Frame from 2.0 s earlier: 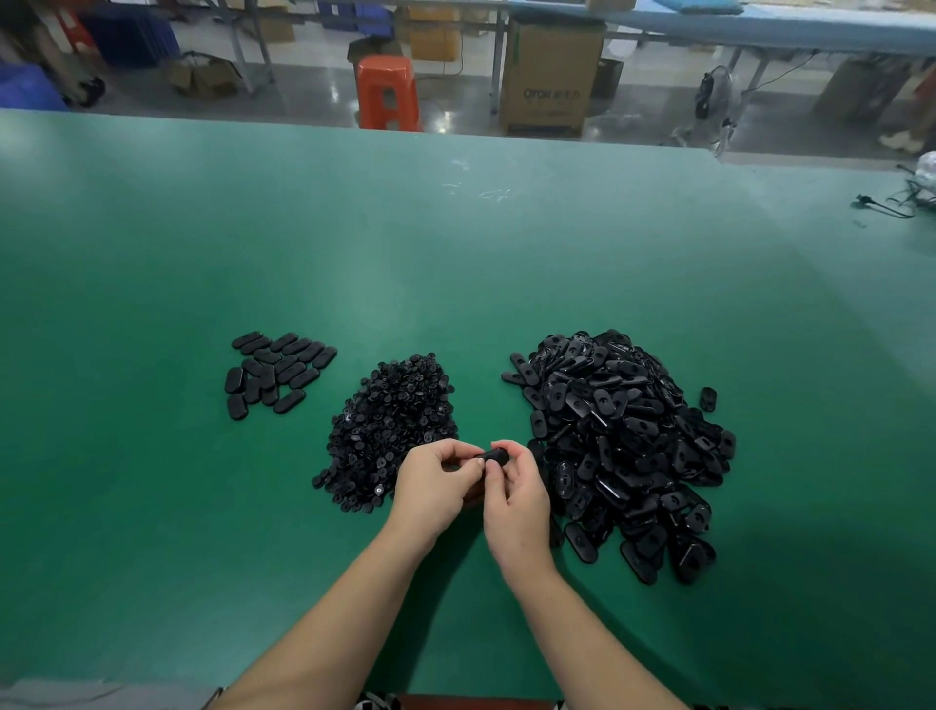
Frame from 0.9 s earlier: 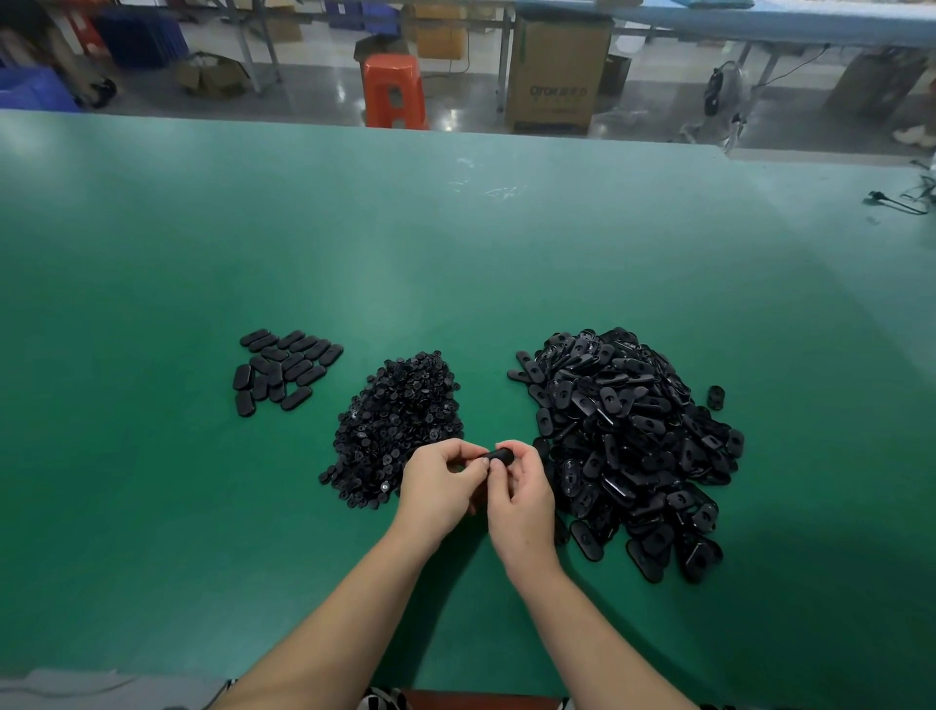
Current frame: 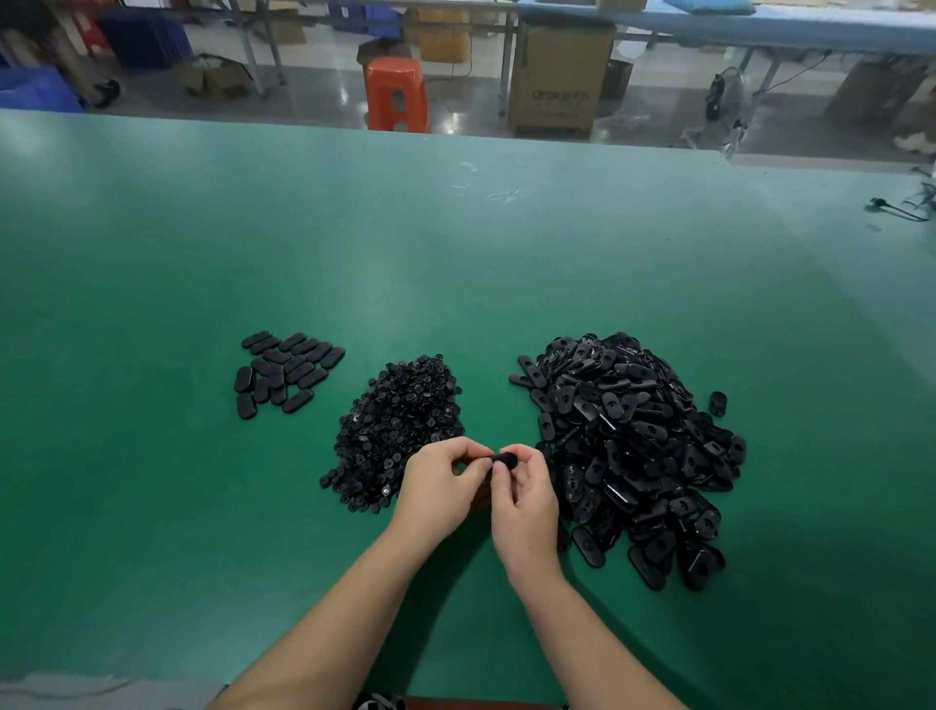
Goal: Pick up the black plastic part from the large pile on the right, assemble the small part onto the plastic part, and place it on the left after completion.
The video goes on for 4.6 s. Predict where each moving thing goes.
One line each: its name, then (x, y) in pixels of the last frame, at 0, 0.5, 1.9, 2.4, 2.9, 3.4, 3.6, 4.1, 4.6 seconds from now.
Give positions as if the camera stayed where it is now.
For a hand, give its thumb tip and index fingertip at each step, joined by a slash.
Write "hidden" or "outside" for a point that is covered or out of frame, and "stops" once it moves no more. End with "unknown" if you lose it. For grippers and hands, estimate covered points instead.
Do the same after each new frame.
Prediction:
black oval plastic part: (505, 460) (502, 462) hidden (316, 380) stops
black oval plastic part: hidden hidden hidden hidden hidden hidden (568, 428) (494, 458) (491, 456)
left hand: (485, 461)/(494, 461) (483, 459)/(493, 461) (300, 413)/(311, 382) (536, 411)/(540, 403) (564, 480)/(572, 453) (559, 466)/(579, 468) (559, 427)/(568, 419) (478, 473)/(487, 463) (460, 469)/(469, 449)
right hand: (497, 468)/(497, 458) (495, 465)/(495, 458) (485, 466)/(477, 466) (482, 475)/(475, 477) (504, 474)/(479, 480) (488, 476)/(480, 480) (488, 484)/(481, 479) (505, 453)/(492, 459) (493, 465)/(493, 456)

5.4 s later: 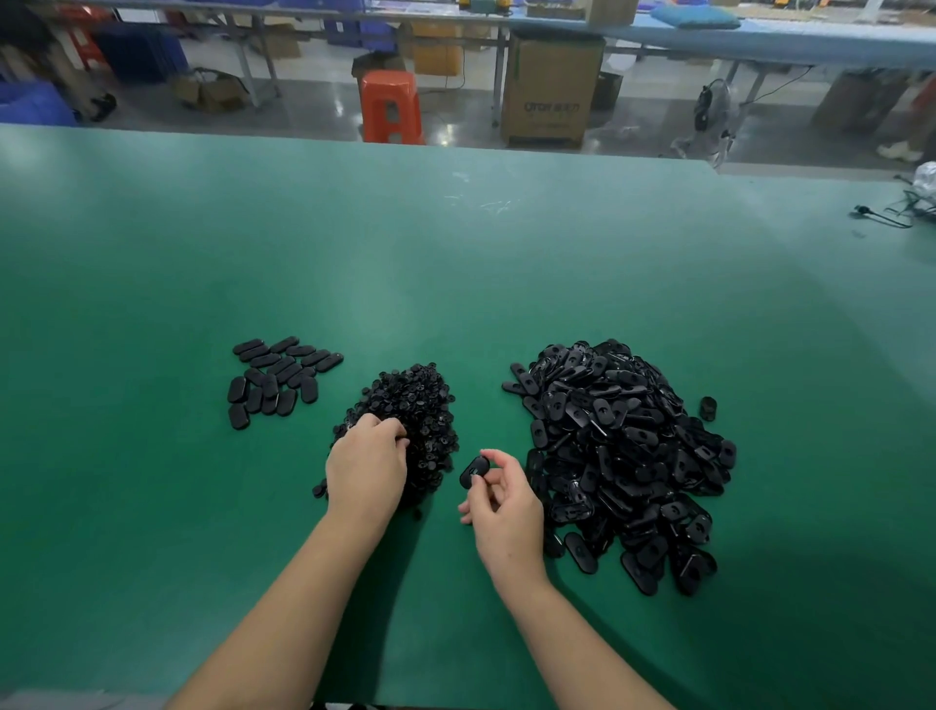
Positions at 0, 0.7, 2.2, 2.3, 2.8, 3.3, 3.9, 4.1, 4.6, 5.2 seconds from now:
black oval plastic part: (474, 471) (472, 473) (489, 462) (487, 458) (488, 467) stops
left hand: (400, 433)/(399, 435) (466, 439)/(473, 429) (473, 457)/(481, 456) (472, 454)/(480, 452) (473, 464)/(482, 464) (469, 472)/(471, 467) (465, 468)/(473, 466) (465, 467)/(474, 466) (466, 468)/(470, 468) (474, 469)/(472, 467)
right hand: (479, 481)/(476, 459) (482, 474)/(482, 449) (482, 472)/(472, 480) (483, 469)/(474, 490) (490, 469)/(469, 485) (493, 470)/(481, 459) stops

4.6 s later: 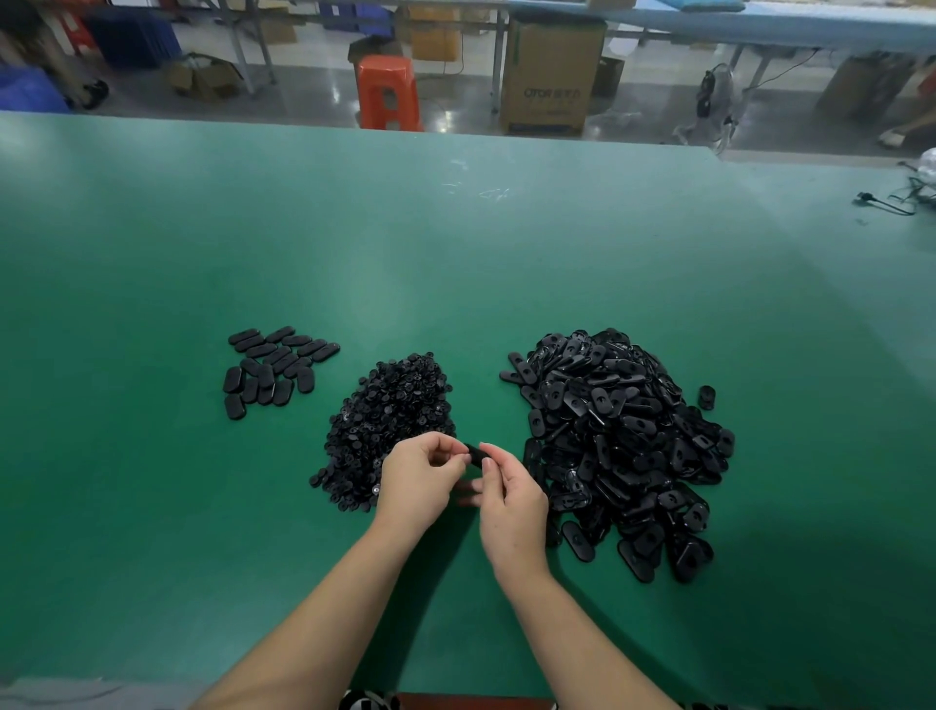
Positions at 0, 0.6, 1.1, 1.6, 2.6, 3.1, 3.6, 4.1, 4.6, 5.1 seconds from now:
left hand: (463, 457)/(467, 457) (471, 458)/(469, 456) (472, 462)/(475, 459) (476, 466)/(482, 460) (477, 467)/(485, 464) (474, 469)/(483, 466) (477, 472)/(483, 469) (474, 472)/(481, 471) (467, 473)/(478, 470) (479, 472)/(477, 474)

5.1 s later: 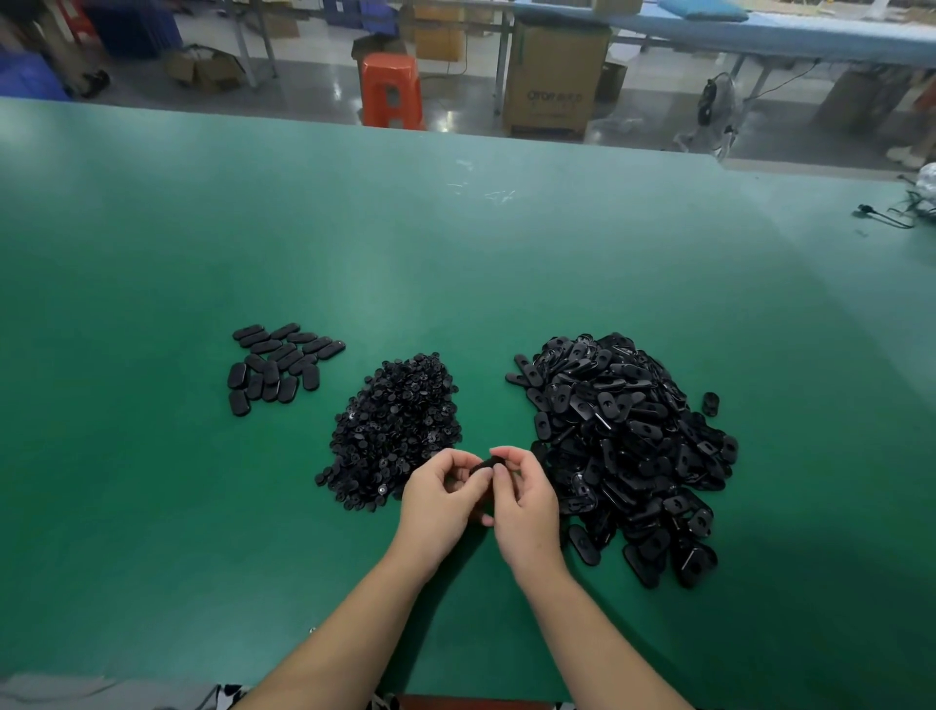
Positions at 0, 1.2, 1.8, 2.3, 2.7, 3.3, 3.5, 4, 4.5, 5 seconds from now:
black oval plastic part: (490, 464) (299, 404) stops
black oval plastic part: hidden hidden hidden (630, 414) (535, 421) (483, 458) (487, 457) (492, 459) stops
left hand: (486, 474)/(484, 475) (441, 460)/(445, 444) (435, 463)/(439, 442) (435, 466)/(439, 445) (432, 466)/(436, 442) (436, 460)/(427, 438) (436, 462)/(431, 446) (433, 452)/(433, 448) (462, 470)/(467, 466) (465, 475)/(470, 469)
right hand: (500, 470)/(490, 456) (493, 467)/(478, 468) (614, 448)/(616, 428) (637, 417)/(626, 406) (542, 432)/(540, 420) (488, 472)/(480, 453) (496, 466)/(487, 459) stops

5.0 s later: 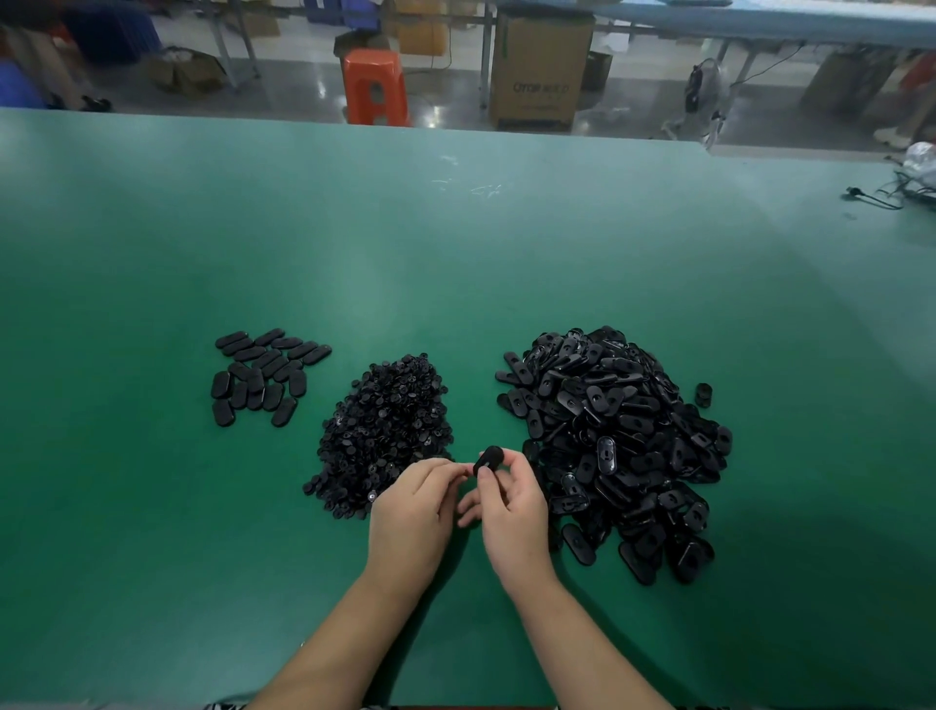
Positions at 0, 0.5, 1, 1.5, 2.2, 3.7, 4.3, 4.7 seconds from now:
black oval plastic part: (488, 461) (487, 460) (482, 461) (466, 463) (471, 461) (471, 462) (478, 462) (480, 462)

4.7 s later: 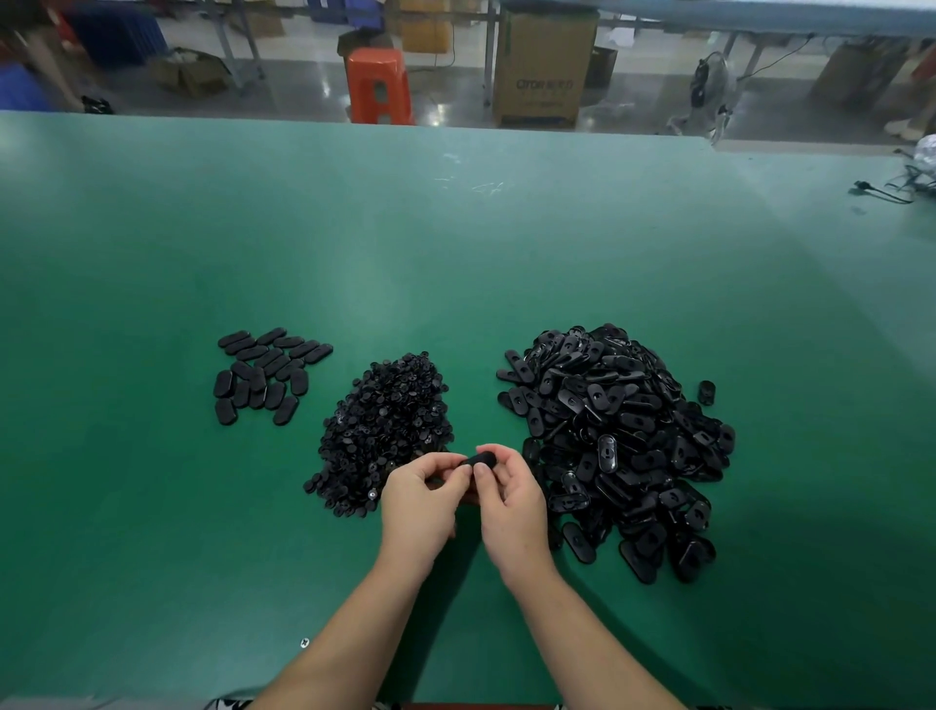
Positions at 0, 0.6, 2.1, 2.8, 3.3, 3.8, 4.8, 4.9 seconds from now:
black oval plastic part: (480, 461) (486, 461) (240, 387) stops
black oval plastic part: hidden hidden hidden hidden hidden (491, 421) (475, 468) (464, 469)
left hand: (464, 469)/(469, 465) (472, 468)/(475, 469) (255, 391)/(253, 390) (518, 401)/(523, 384) (522, 395)/(516, 389) (471, 414)/(477, 423) (426, 427)/(428, 420) (403, 424)/(393, 412)
right hand: (480, 470)/(474, 454) (483, 472)/(477, 457) (474, 470)/(466, 456) (468, 479)/(451, 477) (463, 482)/(450, 475) (493, 455)/(473, 450) (482, 461)/(480, 467) (475, 461)/(471, 472)

